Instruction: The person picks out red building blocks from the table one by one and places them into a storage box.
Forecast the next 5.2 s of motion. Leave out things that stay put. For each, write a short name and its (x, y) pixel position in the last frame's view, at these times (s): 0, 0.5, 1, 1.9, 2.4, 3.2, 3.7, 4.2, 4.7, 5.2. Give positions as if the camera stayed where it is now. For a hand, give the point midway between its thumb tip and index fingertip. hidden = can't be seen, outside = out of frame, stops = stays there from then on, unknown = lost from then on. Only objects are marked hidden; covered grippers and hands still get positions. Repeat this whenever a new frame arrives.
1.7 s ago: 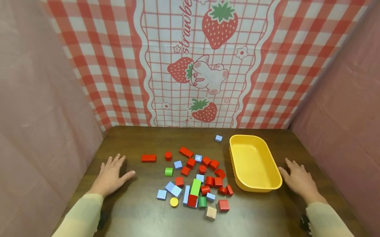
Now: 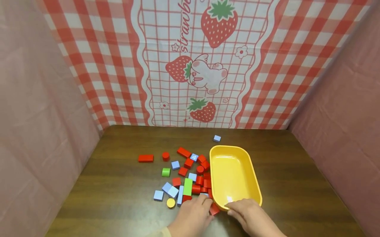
yellow storage box: (235, 177) (227, 178) stops
red cube: (214, 209) (204, 209) (198, 205) (215, 195) (214, 196) (211, 200) stops
red wedge block: (186, 199) (186, 199) (186, 199) (186, 199) (186, 199) (186, 199) (182, 198) (181, 202) (186, 193) (207, 186)
long green block: (188, 187) (180, 186) stops
left hand: (216, 211) (207, 209) (204, 204) (219, 195) (218, 196) (191, 191) (187, 200) (186, 199) (192, 190) (211, 181)
right hand: (229, 210) (220, 211) (220, 212) (222, 213) stops

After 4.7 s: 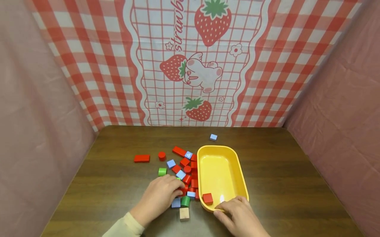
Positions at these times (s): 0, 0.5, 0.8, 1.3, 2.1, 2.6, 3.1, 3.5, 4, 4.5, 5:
red wedge block: (180, 192) (202, 185) (207, 186) (210, 189) (214, 187) stops
red cylinder: hidden hidden hidden hidden hidden hidden (185, 190) (189, 178) (206, 175) (209, 179) (209, 181)
left hand: (188, 189) (207, 180) (213, 180) (214, 183) (199, 173) (191, 189) (190, 191) (196, 176) (210, 176) (212, 181) (213, 181)

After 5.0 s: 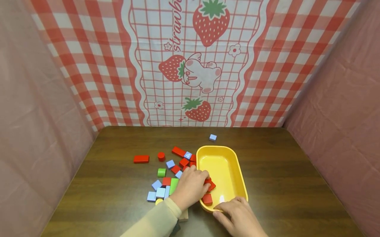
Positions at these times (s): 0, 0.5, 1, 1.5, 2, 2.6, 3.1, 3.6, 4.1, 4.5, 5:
small red block: hidden hidden hidden hidden hidden (187, 190) (201, 187) (207, 192) (203, 188) stops
left hand: (212, 181) (210, 183) (209, 176) (196, 187) (194, 189) (190, 191) (205, 186) (209, 192) (198, 179) (201, 196) (199, 199)

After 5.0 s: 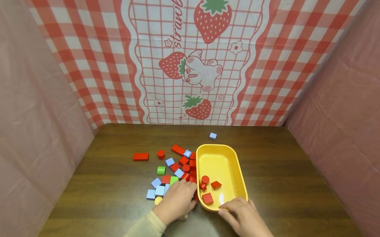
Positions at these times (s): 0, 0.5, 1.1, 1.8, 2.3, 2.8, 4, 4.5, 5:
red triangular block: (196, 196) (191, 185) (203, 194) stops
red cube: (193, 182) (193, 182) (193, 182) (193, 182) (193, 182) (194, 185) (213, 190) (217, 190) (217, 190)
left hand: (199, 197) (196, 185) (210, 194) (212, 194) (193, 180) (197, 186) (217, 190) (214, 182) (195, 177)

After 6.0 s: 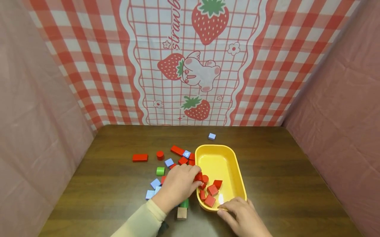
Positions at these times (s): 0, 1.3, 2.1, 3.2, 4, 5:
red rounded block: (199, 176) (210, 187) stops
red block: hidden hidden (192, 175) (188, 187) hidden hidden
left hand: (204, 178) (211, 188) (195, 181) (193, 185) (191, 181) (216, 186)

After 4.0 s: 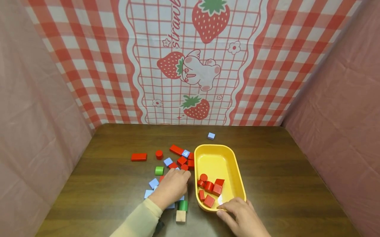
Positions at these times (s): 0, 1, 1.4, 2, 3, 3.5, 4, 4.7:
red cylinder: (185, 168) (185, 168) (186, 170) (187, 173) (203, 170) (201, 173) (200, 176) (200, 176)
left hand: (190, 181) (215, 186) (195, 168) (191, 174) (208, 169) (206, 175) (188, 161) (192, 164)

